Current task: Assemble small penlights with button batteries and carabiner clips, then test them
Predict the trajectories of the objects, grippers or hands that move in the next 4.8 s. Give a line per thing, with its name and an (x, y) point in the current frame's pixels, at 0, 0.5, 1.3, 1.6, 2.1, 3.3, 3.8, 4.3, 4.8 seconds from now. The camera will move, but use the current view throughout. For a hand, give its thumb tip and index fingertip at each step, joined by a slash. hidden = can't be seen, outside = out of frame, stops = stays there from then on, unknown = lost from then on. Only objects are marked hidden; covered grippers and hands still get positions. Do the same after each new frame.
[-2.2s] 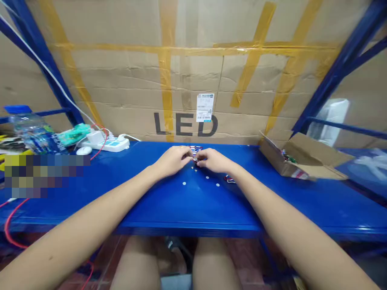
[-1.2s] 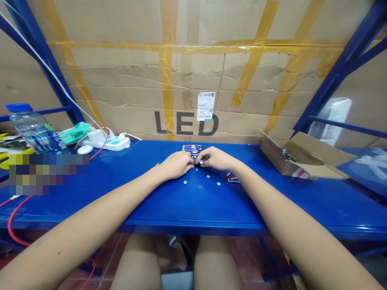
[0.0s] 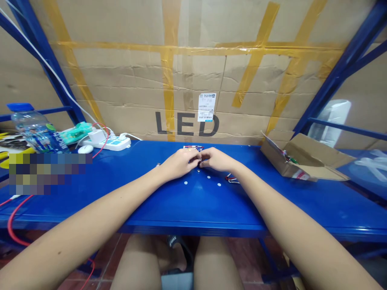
red penlight: (200, 160) (202, 160) (201, 161) (202, 162) (204, 157) (192, 150) (180, 146) (179, 148) (188, 152)
small penlight end cap: hidden hidden hidden hidden hidden (178, 170) (178, 170) (185, 160) (193, 151)
left hand: (198, 160)/(201, 161) (198, 168)/(200, 170) (198, 158)/(201, 158) (198, 159)/(202, 160) (194, 160)/(196, 158) (189, 150)/(191, 149) (183, 141)/(182, 140) (185, 145)/(185, 143) (191, 154)/(191, 153)
right hand: (202, 166)/(196, 165) (206, 164)/(202, 161) (204, 164)/(199, 163) (204, 165)/(201, 164) (208, 163)/(205, 161) (192, 158)/(193, 146) (183, 161)/(182, 159) (186, 159)/(186, 162) (194, 150)/(193, 152)

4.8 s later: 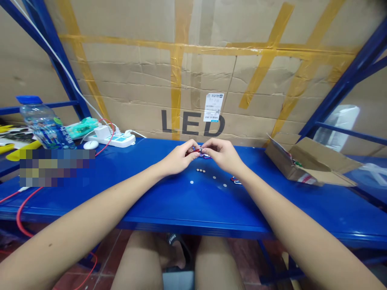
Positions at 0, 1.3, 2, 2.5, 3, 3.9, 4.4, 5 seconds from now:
red penlight: (196, 151) (195, 162) (199, 161) (199, 156) (199, 158) (182, 145) (184, 150) (186, 150)
red carabiner clip: (234, 179) (234, 179) (234, 179) (234, 179) (234, 179) (235, 176) (222, 172) (220, 169)
small penlight end cap: (201, 151) (200, 162) hidden hidden hidden hidden hidden hidden
left hand: (199, 153)/(198, 152) (198, 160)/(195, 166) (202, 162)/(198, 163) (200, 154)/(200, 160) (203, 160)/(199, 166) (189, 145)/(187, 148) (191, 148)/(189, 150) (192, 150)/(190, 153)
right hand: (202, 150)/(201, 151) (205, 159)/(200, 167) (206, 160)/(208, 167) (207, 156)/(206, 162) (207, 158)/(202, 164) (231, 171)/(239, 174) (224, 174)/(222, 175) (225, 173)/(221, 173)

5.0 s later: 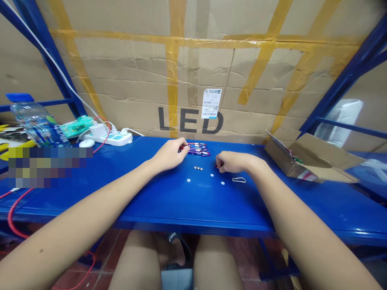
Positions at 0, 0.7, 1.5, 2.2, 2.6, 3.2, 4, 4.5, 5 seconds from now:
red penlight: (183, 147) (188, 150) (189, 150) (194, 150) (191, 146) (195, 151) (197, 150) stops
red carabiner clip: (218, 167) (199, 150) (198, 148) (201, 149) (205, 146) (201, 161) hidden hidden hidden
left hand: (188, 148)/(186, 151) (195, 153)/(191, 154) (198, 150)/(195, 155) (195, 153)/(198, 150) (190, 149)/(191, 147) (196, 148)/(196, 152) (175, 124)/(194, 136) stops
right hand: (222, 171)/(219, 171) (200, 155)/(203, 155) (199, 149)/(204, 150) (202, 149)/(204, 153) (207, 143)/(208, 146) (196, 152)/(198, 160) (198, 151)/(199, 156) stops

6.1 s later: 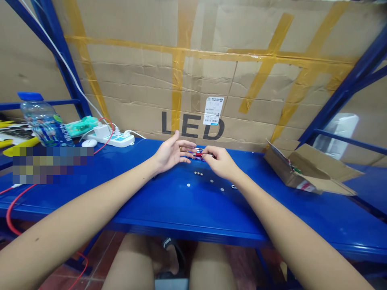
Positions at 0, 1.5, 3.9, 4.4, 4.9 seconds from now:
left hand: (180, 130)/(197, 146) (197, 155)/(197, 153) (171, 147)/(168, 150) (173, 149)/(168, 153) (169, 163)/(166, 162)

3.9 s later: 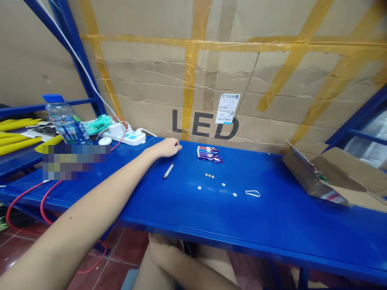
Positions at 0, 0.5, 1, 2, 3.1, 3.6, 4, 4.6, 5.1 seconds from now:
silver penlight: (169, 170) (169, 170) (169, 169) (192, 167) (220, 164) stops
left hand: (182, 147)/(178, 150) (183, 149)/(178, 153) (180, 164)/(176, 162) (191, 160)/(196, 155) (213, 176)/(211, 179) (208, 177)/(210, 180) (208, 178)/(210, 180) (208, 177)/(210, 184) (202, 172)/(206, 175)

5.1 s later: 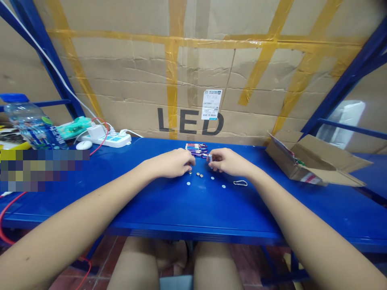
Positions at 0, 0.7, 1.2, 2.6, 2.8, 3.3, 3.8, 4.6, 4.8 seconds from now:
silver penlight: (209, 160) (207, 164) (207, 164) (208, 164) (207, 164) (208, 164) (208, 164) (183, 139) (172, 137)
button battery: (190, 172) (198, 162) (205, 161) hidden hidden hidden hidden hidden hidden
button battery: (198, 174) (198, 174) (198, 174) (205, 162) (206, 162) hidden hidden hidden hidden
button battery: (201, 176) (201, 176) (201, 176) (201, 176) (201, 176) (201, 176) (206, 163) hidden hidden
left hand: (190, 168)/(194, 170) (194, 166)/(196, 167) (205, 165)/(206, 167) (205, 162)/(209, 164) (206, 162)/(209, 164) (201, 169)/(204, 172) (205, 166)/(206, 166) (183, 134)/(186, 134) (173, 131)/(179, 129)
right hand: (211, 165)/(211, 165) (209, 168)/(202, 169) (208, 169)/(202, 170) (208, 169)/(203, 169) (208, 168)/(205, 170) (210, 168)/(205, 169) (210, 168)/(206, 170) (202, 167)/(197, 162) (184, 168)/(178, 162)

